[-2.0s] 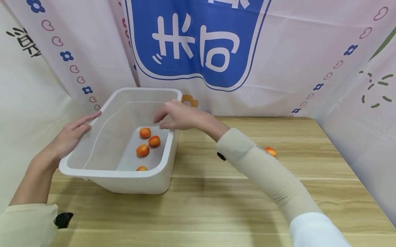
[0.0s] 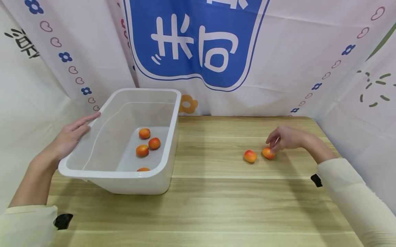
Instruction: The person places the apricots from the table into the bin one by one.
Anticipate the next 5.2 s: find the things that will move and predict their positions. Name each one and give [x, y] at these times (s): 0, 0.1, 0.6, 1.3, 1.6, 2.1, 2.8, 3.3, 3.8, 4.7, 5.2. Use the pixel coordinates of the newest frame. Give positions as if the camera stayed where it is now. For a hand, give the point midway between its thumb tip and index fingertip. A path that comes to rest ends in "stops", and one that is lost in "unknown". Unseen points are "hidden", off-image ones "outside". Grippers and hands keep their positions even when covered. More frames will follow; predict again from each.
orange-red apricot: [269, 153] [268, 153] [268, 153] [265, 145] [263, 143] [260, 139] [252, 134] [242, 126] [234, 120] [212, 111] [195, 103]
right hand: [263, 149] [263, 151] [261, 153] [257, 146] [256, 144] [251, 140] [243, 136] [235, 127] [227, 121] [205, 111] [189, 103]

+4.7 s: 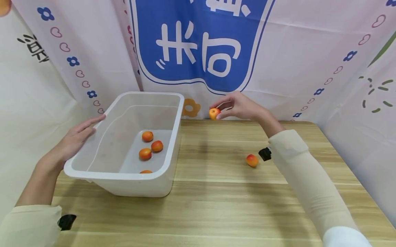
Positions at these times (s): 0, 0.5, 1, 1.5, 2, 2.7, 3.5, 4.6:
orange-red apricot: [215, 114] [199, 107] [182, 106] [161, 115] [144, 127] [136, 139] [138, 139] [148, 163]
right hand: [208, 114] [192, 107] [175, 105] [154, 114] [136, 128] [129, 141] stops

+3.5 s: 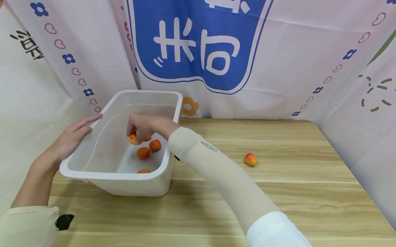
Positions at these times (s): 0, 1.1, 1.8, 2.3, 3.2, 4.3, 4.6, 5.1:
orange-red apricot: [135, 139] [143, 164] stops
yellow-red apricot: [251, 159] [251, 159] [251, 159] [251, 159] [251, 159] [245, 156] [242, 154] [239, 152]
right hand: [127, 140] [128, 140] [150, 135] [175, 134] [231, 147] [236, 156] [234, 155] [231, 153]

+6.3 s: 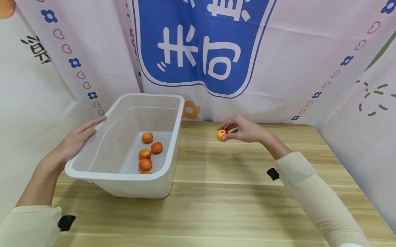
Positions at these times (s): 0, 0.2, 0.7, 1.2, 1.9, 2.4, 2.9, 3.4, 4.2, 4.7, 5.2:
yellow-red apricot: [222, 135] [219, 133] [208, 128] [192, 122] [161, 125] [144, 131] [135, 136] [133, 139] [140, 142] [142, 140] [151, 146]
right hand: [214, 136] [212, 133] [201, 128] [185, 122] [155, 125] [137, 131] [127, 136] [124, 139] [131, 142] [135, 141] [136, 140]

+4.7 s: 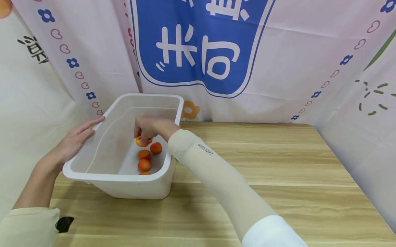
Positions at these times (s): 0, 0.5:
yellow-red apricot: [141, 141] [150, 146]

